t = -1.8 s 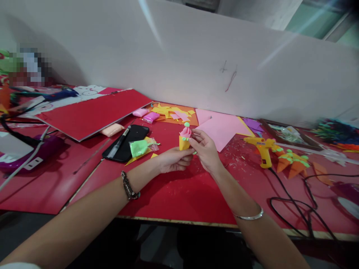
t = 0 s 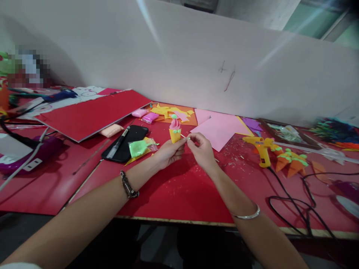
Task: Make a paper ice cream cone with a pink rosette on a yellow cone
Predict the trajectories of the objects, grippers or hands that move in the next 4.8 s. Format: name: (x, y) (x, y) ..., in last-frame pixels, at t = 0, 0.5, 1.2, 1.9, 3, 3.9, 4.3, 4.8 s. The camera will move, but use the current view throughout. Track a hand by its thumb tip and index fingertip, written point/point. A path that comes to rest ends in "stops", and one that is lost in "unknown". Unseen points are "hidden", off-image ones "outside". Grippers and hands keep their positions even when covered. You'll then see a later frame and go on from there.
yellow paper cone with pink swirl top: (175, 134) (169, 130) (171, 131) (177, 135) (185, 143) (186, 146) stops
small green clay ball: (174, 117) (166, 115) (170, 117) (177, 118) (190, 127) hidden hidden hidden
left hand: (189, 139)/(181, 145) (181, 133)/(180, 140) (183, 134)/(180, 142) (186, 138)/(181, 147) (194, 151)/(187, 158) (195, 154)/(190, 159) (195, 157)/(192, 158) (191, 144)/(194, 148)
right hand: (188, 140)/(187, 139) (194, 136)/(191, 135) (194, 135)/(191, 134) (195, 134)/(196, 136) (197, 133)/(192, 131) (192, 137)/(189, 137) (192, 136)/(189, 135) (196, 133)/(192, 133)

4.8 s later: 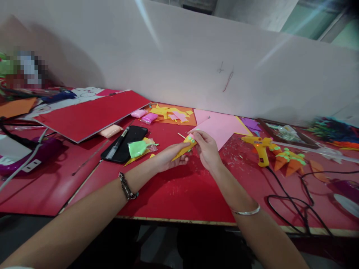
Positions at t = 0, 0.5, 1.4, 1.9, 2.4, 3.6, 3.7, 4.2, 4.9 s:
yellow paper cone with pink swirl top: (186, 146) (191, 146) (190, 152) (190, 150) (187, 146) (183, 139) stops
left hand: (190, 143)/(193, 148) (188, 148)/(192, 148) (197, 153)/(192, 158) (196, 152)/(196, 155) (192, 149)/(191, 152) (190, 146)/(184, 150) (191, 145)/(184, 152) (191, 146)/(183, 156) (192, 148)/(186, 156)
right hand: (195, 133)/(192, 133) (196, 133)/(193, 132) (189, 137)/(189, 136) (195, 133)/(194, 134) (203, 130)/(201, 138) (193, 135)/(189, 133) (192, 136)/(188, 134) (193, 135)/(187, 132) (190, 136)/(189, 129)

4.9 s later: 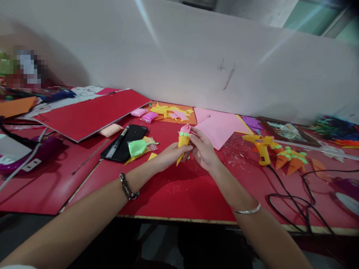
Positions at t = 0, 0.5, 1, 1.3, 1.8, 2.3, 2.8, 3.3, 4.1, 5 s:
yellow paper cone with pink swirl top: (183, 140) (180, 137) (182, 141) (182, 142) (186, 141) (182, 137) (175, 131) (186, 142) stops
thin wooden stick: hidden hidden hidden (177, 139) (181, 134) (185, 136) (187, 138) (193, 143) stops
small green clay ball: (187, 157) (187, 157) (187, 157) (187, 157) (187, 157) (187, 157) (187, 156) (201, 128) (199, 130) (196, 129)
left hand: (192, 146)/(186, 155) (187, 144)/(188, 145) (192, 151)/(187, 154) (194, 152)/(186, 155) (195, 149)/(190, 156) (192, 143)/(190, 147) (184, 136)/(178, 143) (189, 151)/(183, 154) stops
right hand: (190, 135)/(189, 128) (189, 136)/(188, 128) (188, 137)/(186, 132) (188, 139)/(186, 133) (190, 136)/(187, 132) (190, 137)/(185, 129) (187, 158)/(183, 157) (204, 129)/(203, 124) (202, 130)/(201, 125) (199, 132)/(195, 126)

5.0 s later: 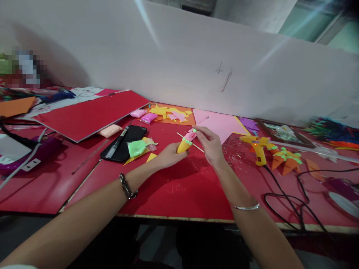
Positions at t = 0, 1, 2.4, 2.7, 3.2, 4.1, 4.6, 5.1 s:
yellow paper cone with pink swirl top: (185, 143) (186, 145) (178, 135) (174, 132) (175, 133) (173, 131) (175, 132) (178, 133)
small green clay ball: (194, 130) (196, 132) (184, 123) (178, 119) (178, 120) (177, 117) (179, 120) (184, 121)
left hand: (188, 152)/(185, 154) (190, 154)/(188, 155) (185, 146)/(188, 143) (184, 140)/(187, 136) (185, 139)/(185, 141) (183, 137)/(183, 140) (184, 141)/(187, 141) (187, 144)/(188, 144)
right hand: (198, 133)/(193, 127) (198, 131)/(195, 131) (190, 136)/(186, 133) (184, 143)/(180, 139) (185, 141)/(182, 139) (201, 130)/(197, 130) (198, 131)/(197, 138) (198, 131)/(194, 139)

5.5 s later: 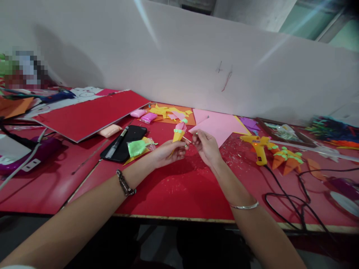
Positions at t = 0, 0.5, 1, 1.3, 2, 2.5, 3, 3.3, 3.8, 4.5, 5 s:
yellow paper cone with pink swirl top: (179, 134) (179, 134) (178, 133) (179, 134) (180, 135) (180, 134) (180, 135) (182, 137) stops
small green clay ball: (185, 121) (186, 122) (184, 121) (185, 122) (187, 122) (185, 122) (186, 124) (188, 125) stops
left hand: (187, 145)/(188, 143) (187, 146)/(188, 144) (186, 144)/(186, 145) (188, 144)/(189, 144) (189, 144)/(189, 145) (187, 143)/(183, 147) (189, 143)/(183, 148) (191, 147)/(184, 150) (191, 150)/(185, 151) stops
right hand: (197, 131)/(192, 133) (199, 130)/(195, 134) (197, 131)/(194, 131) (195, 133)/(193, 130) (194, 133)/(194, 131) (194, 133)/(194, 129) (192, 135)/(189, 132) stops

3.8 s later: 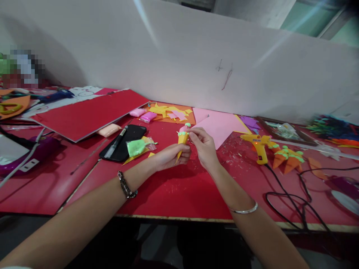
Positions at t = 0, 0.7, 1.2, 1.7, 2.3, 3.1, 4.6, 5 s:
yellow paper cone with pink swirl top: (183, 137) (183, 138) (183, 138) (184, 138) (186, 139) (187, 141) (174, 132) (174, 132)
thin wooden stick: (187, 140) (187, 139) (184, 138) (183, 137) (182, 135) (182, 136) (187, 139) (187, 139)
small green clay ball: (188, 125) (188, 125) (189, 126) (190, 126) (193, 125) (195, 128) (176, 118) (177, 118)
left hand: (191, 149)/(184, 150) (192, 150)/(185, 151) (192, 151)/(185, 151) (191, 151)/(185, 151) (191, 153)/(185, 152) (193, 152)/(185, 152) (184, 138)/(184, 138) (185, 138)/(185, 137)
right hand: (192, 133)/(187, 130) (192, 132)/(189, 126) (190, 133)/(193, 128) (190, 134)/(197, 122) (199, 129)/(191, 120) (198, 129)/(191, 127) (186, 140)/(181, 138) (185, 140)/(181, 139)

